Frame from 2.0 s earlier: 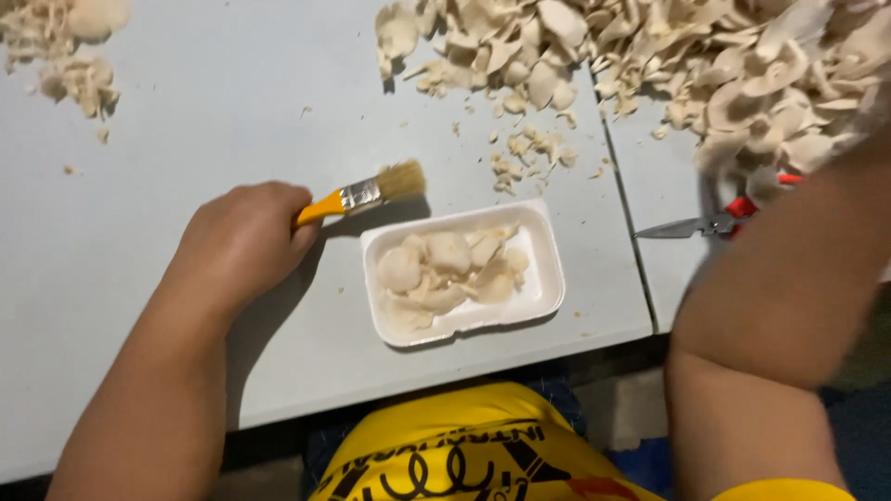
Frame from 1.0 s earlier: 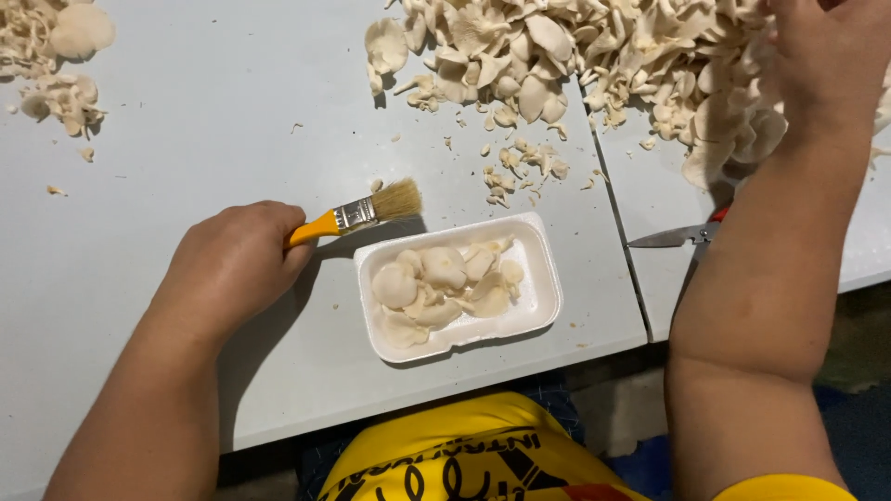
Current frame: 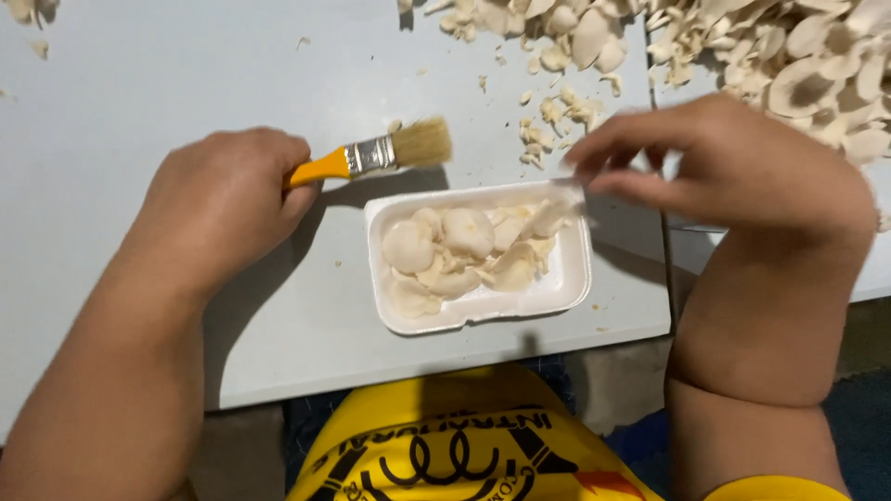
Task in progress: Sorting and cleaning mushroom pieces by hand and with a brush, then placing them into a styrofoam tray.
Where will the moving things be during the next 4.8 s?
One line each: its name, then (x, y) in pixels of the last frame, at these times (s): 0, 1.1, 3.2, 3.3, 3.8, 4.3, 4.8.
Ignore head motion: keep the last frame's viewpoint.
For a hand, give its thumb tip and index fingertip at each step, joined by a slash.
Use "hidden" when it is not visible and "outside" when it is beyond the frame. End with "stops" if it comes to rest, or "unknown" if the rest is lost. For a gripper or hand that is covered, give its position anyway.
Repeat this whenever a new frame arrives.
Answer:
paintbrush with yellow handle: (369, 154) (431, 138) (366, 142) (368, 144) (441, 148) (346, 102) (341, 121)
small oyster mushroom piece: hidden (502, 98) (545, 223) stops
small oyster mushroom piece: hidden hidden hidden hidden (534, 118) (516, 250) hidden
left hand: (301, 192)/(286, 200) (356, 171)/(343, 170) (297, 175)/(284, 194) (297, 178)/(287, 195) (360, 187)/(357, 183) (279, 157)/(275, 158) (274, 166)/(268, 185)
right hand: (611, 186)/(579, 162) (511, 116)/(530, 105) unknown

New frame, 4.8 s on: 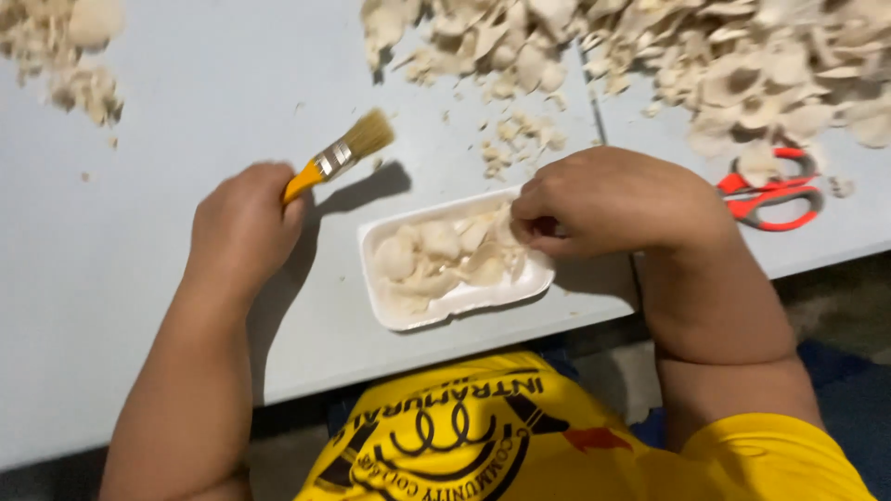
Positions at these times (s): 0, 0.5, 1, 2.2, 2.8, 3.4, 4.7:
paintbrush with yellow handle: (334, 159) (337, 173) (344, 176) (349, 158) (347, 172) (350, 174) (356, 176)
right hand: (541, 236)/(551, 243) (670, 2)/outside outside (415, 272)/(417, 255) (581, 42)/(572, 36) (517, 52)/(521, 51) unknown

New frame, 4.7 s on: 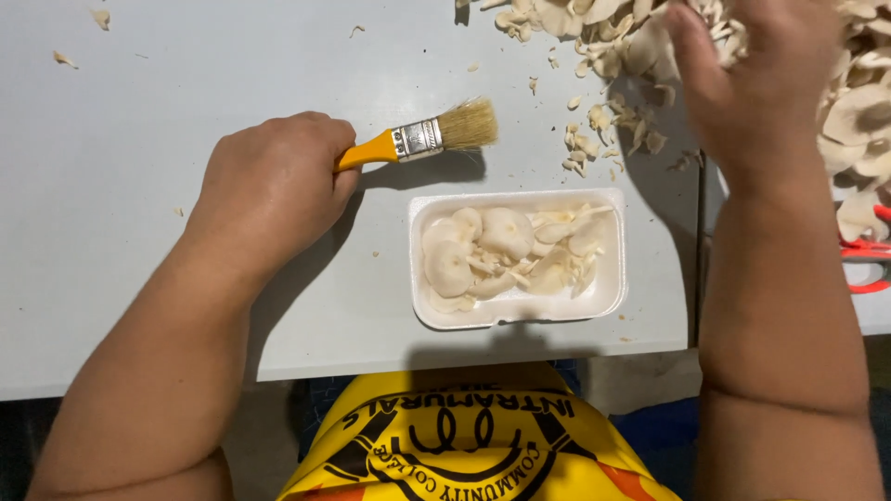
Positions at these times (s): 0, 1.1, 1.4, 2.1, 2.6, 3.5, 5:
paintbrush with yellow handle: (416, 139) (419, 141) (417, 142) (426, 143) (429, 148) stops
round white mushroom cap: hidden hidden hidden (605, 153) (518, 263) (493, 252) (493, 252)

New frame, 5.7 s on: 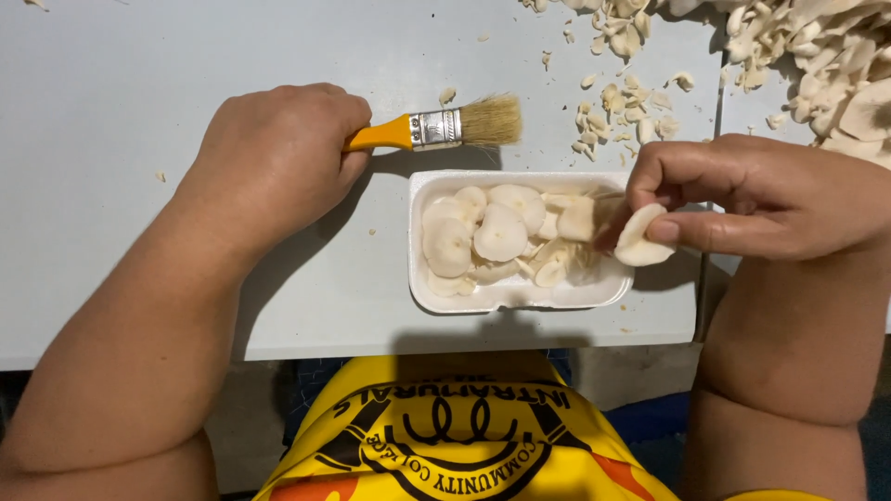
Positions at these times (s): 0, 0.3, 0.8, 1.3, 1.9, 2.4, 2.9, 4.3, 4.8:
paintbrush with yellow handle: (434, 129) (434, 130) (434, 131) (433, 133) (438, 137) (466, 105) (455, 104) (435, 110) (486, 136)
round beige mushroom cap: (642, 237) (632, 268) (562, 262) stops
tiny mushroom piece: hidden hidden hidden hidden hidden (578, 107) (586, 142) (614, 235) (614, 235)
left hand: (342, 150)/(333, 159) (341, 151)/(332, 160) (344, 153)/(334, 161) (348, 151)/(332, 163) (358, 153)/(344, 161) (384, 140)/(377, 144) (373, 141)/(361, 147) (352, 139)/(341, 154) (398, 160)/(386, 156)
right hand: (658, 231)/(643, 235) (651, 263)/(625, 256) (613, 248)/(606, 239) (697, 81)/(701, 65) (641, 42)/(641, 33) (600, 92)/(577, 94) (607, 143)/(592, 134) (645, 141)/(668, 134) (607, 118)/(594, 107)

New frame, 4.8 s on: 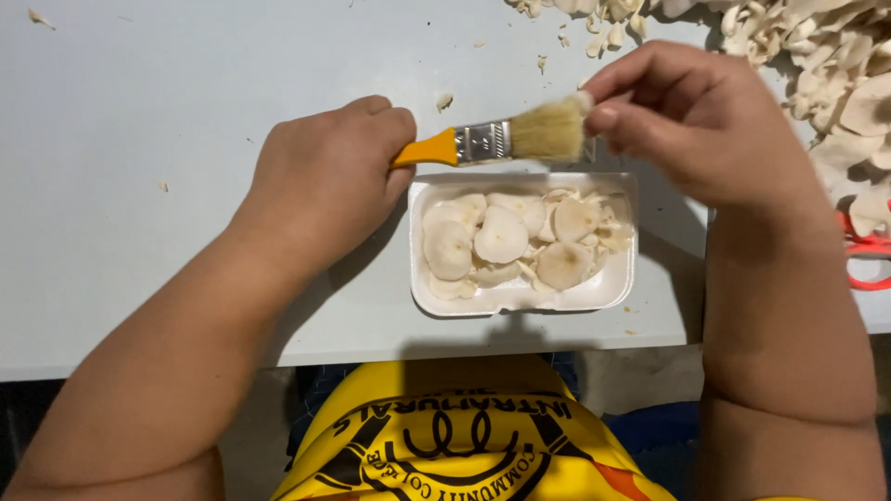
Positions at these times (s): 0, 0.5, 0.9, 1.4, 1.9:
paintbrush with yellow handle: (483, 142) (421, 96) (406, 84) (420, 100) (417, 101)
tiny mushroom piece: (582, 106) (612, 257) (617, 251) (617, 251) hidden
left hand: (397, 167)/(385, 164) (340, 132)/(329, 147) (318, 128)/(309, 145) (329, 138)/(322, 152) (324, 141)/(318, 156)
right hand: (603, 120)/(589, 110) (650, 268)/(628, 256) (689, 51)/(685, 34) (645, 55)/(639, 53) (641, 253)/(607, 258)

